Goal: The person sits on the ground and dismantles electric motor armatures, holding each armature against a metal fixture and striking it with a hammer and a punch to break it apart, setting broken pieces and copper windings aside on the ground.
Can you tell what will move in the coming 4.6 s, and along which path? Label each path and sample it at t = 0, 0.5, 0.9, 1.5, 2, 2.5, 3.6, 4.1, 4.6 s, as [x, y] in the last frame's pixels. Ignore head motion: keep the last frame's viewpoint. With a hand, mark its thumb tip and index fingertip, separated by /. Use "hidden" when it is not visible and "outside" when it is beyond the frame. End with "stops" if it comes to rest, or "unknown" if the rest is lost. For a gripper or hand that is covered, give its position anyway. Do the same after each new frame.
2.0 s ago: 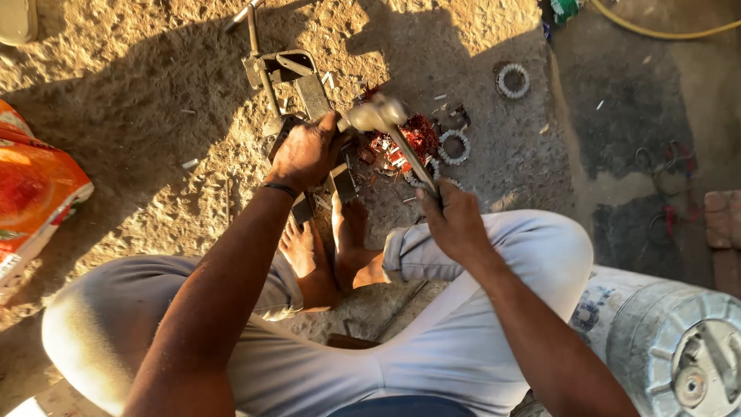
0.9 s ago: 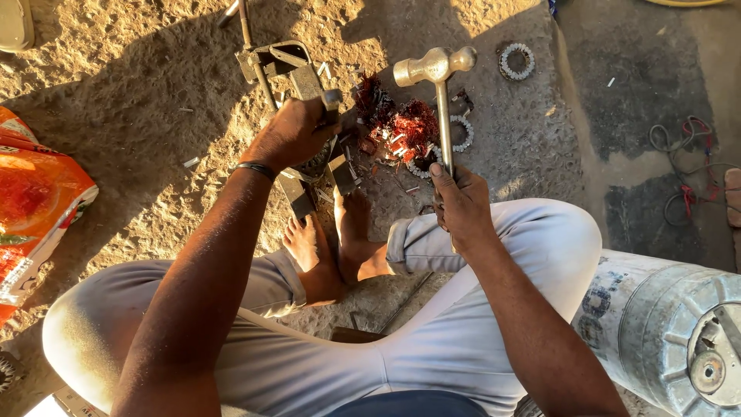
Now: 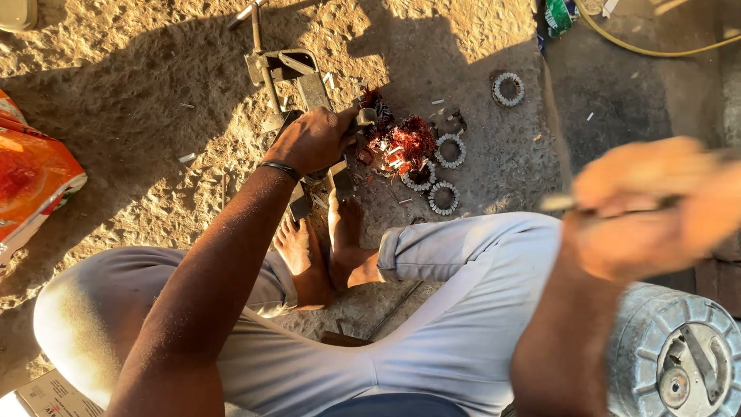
ball-peen hammer: [660, 199] [427, 133] [439, 128] [419, 129] [472, 119] [645, 225] [449, 134] [400, 145] [451, 129]
thick steel chisel: [355, 120] [349, 121] [348, 124] [356, 126] [345, 125] [359, 135] [348, 130] [344, 133] [340, 116]
left hand: [355, 135]/[357, 121] [350, 129]/[345, 129] [346, 133]/[344, 134] [330, 135]/[337, 131] [344, 141]/[342, 135] [359, 144]/[357, 140] [346, 144]/[347, 139] [351, 144]/[351, 140] [341, 123]/[335, 129]
right hand: [738, 220]/[678, 218] [435, 193]/[437, 198] [435, 188]/[437, 204] [424, 189]/[422, 197] [454, 175]/[455, 198] [616, 202]/[577, 207] [444, 195]/[444, 215] [423, 196]/[422, 209] [431, 192]/[435, 212]

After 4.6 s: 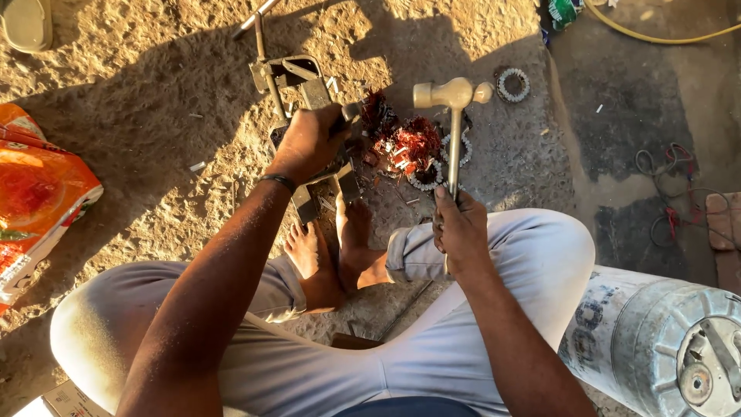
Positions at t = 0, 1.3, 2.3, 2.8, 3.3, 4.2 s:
ball-peen hammer: [455, 127] [462, 135] [447, 137] [436, 138] [517, 125] [645, 186]
thick steel chisel: [344, 119] [350, 112] [345, 115] [348, 116] [362, 140] [362, 134]
left hand: [346, 127]/[340, 132] [354, 130]/[352, 127] [351, 126]/[354, 119] [356, 131]/[356, 125] [358, 143]/[370, 133] [356, 141]/[358, 142]
right hand: [438, 191]/[442, 212] [441, 195]/[444, 214] [435, 202]/[438, 216] [431, 201]/[434, 216] [476, 193]/[475, 215] [504, 180]/[497, 192]

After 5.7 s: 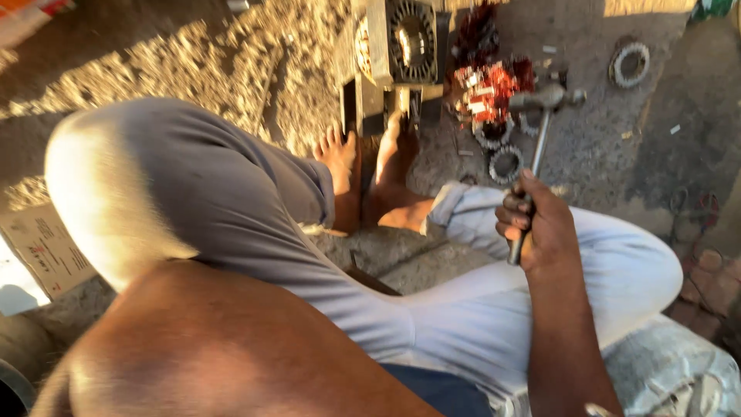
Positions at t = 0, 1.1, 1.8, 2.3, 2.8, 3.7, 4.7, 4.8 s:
ball-peen hammer: [542, 137] [525, 141] [529, 142] [527, 139] [546, 123] [519, 88] [566, 91] [567, 91]
thick steel chisel: hidden hidden outside [445, 30] [453, 38] [452, 31] [455, 38] [452, 40]
right hand: [527, 176]/[526, 195] [505, 174]/[504, 195] [507, 178]/[502, 194] [504, 178]/[500, 194] [506, 179]/[501, 197] [496, 172]/[486, 185] [519, 165]/[505, 188] [521, 166]/[506, 187]

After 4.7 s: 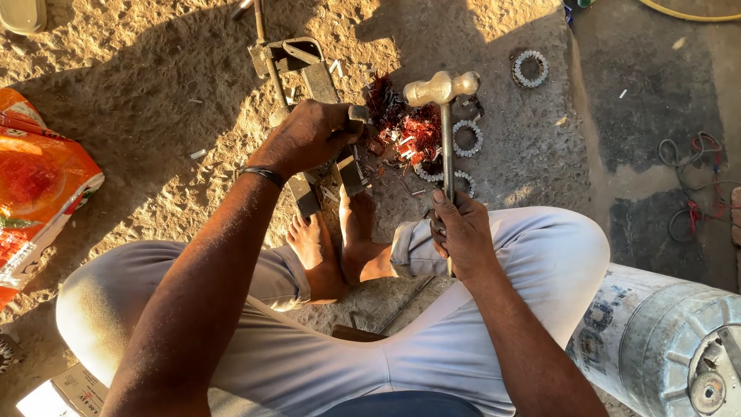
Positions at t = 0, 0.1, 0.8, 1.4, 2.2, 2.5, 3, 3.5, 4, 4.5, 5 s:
ball-peen hammer: [446, 125] [448, 125] [435, 132] [440, 138] [468, 130] [559, 120] [420, 138] [461, 124] [459, 122] [675, 157] [463, 121]
thick steel chisel: [351, 119] [349, 121] [350, 125] [333, 111] [351, 122] [363, 126] [354, 123] [367, 124] [359, 128] stops
left hand: [355, 134]/[352, 129] [354, 134]/[348, 128] [356, 139]/[358, 131] [343, 123]/[347, 112] [356, 136]/[362, 123] [357, 133]/[368, 123] [354, 134]/[363, 125] [369, 135]/[382, 127] [360, 140]/[361, 133] [362, 142]/[373, 127] [358, 136]/[359, 131]
right hand: [438, 194]/[438, 215] [440, 194]/[440, 214] [451, 210]/[450, 222] [443, 206]/[442, 223] [458, 205]/[451, 217] [504, 200]/[497, 214] [431, 205]/[434, 221] [448, 193]/[451, 214] [448, 196]/[450, 215] [517, 207]/[508, 207] [450, 190]/[453, 209]

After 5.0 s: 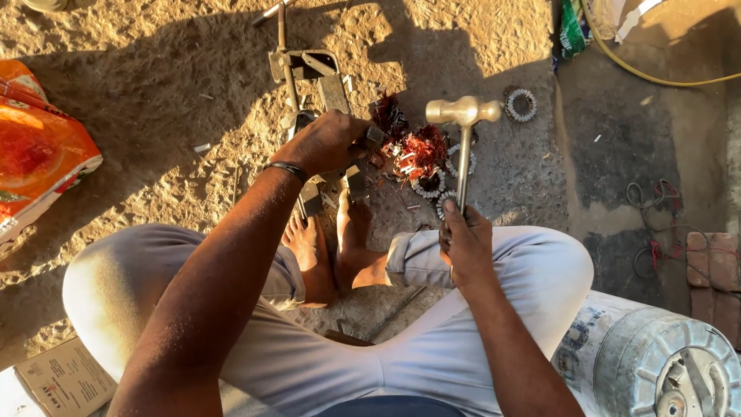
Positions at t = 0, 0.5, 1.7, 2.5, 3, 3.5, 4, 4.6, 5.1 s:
ball-peen hammer: [465, 141] [454, 143] [442, 148] [458, 159] [450, 159] [451, 169] [447, 161] [662, 319] hidden
thick steel chisel: [367, 138] [377, 143] [366, 111] [324, 144] [285, 175] [282, 110] [254, 165] [268, 224] [268, 224]
dark slotted motor stator: [339, 153] [339, 153] [339, 153] [339, 153] [326, 141] [321, 145] stops
left hand: [365, 146]/[366, 142] [377, 151]/[375, 149] [366, 132]/[362, 127] [330, 137]/[323, 138] [336, 160]/[329, 165] [283, 121]/[277, 116] [251, 167]/[248, 167] [267, 178]/[258, 170] [245, 187]/[235, 175]
right hand: [449, 204]/[450, 222] [446, 207]/[447, 225] [435, 211]/[436, 229] [441, 209]/[441, 227] [438, 208]/[440, 229] [439, 211]/[445, 229] [443, 212]/[444, 232] [650, 294]/[640, 308] [514, 326]/[513, 333]

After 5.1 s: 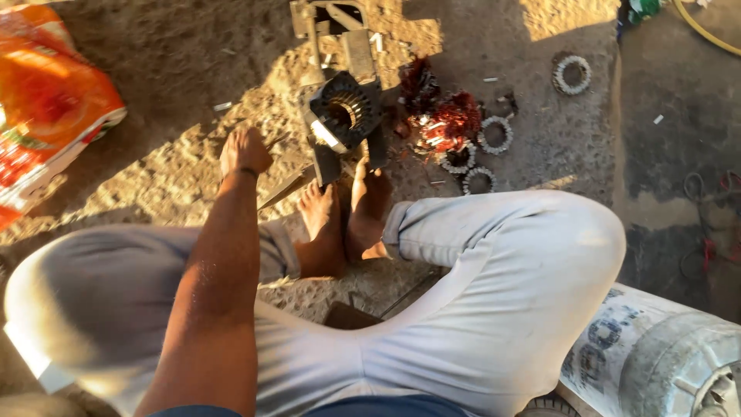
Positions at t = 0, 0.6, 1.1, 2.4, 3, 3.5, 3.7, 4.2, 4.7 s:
ball-peen hammer: hidden hidden hidden [662, 208] [480, 109] [523, 72] [493, 123] [496, 133] [493, 131]
thin steel punch rod: hidden [247, 135] [349, 21] [399, 83] [403, 89] [400, 82] [395, 83] [358, 14] [373, 41]
left hand: [266, 150]/[255, 137] [253, 142]/[246, 132] [367, 53]/[364, 51] [378, 99]/[382, 82] [387, 87]/[373, 98] [378, 106]/[379, 94] [379, 99]/[384, 82] [366, 54]/[365, 58] [370, 78]/[363, 80]
right hand: [536, 316]/[534, 324] [524, 342]/[519, 346] [516, 323]/[510, 326] [621, 241]/[593, 245] [512, 160]/[499, 179] [500, 134]/[491, 157] [471, 165]/[469, 186] stops

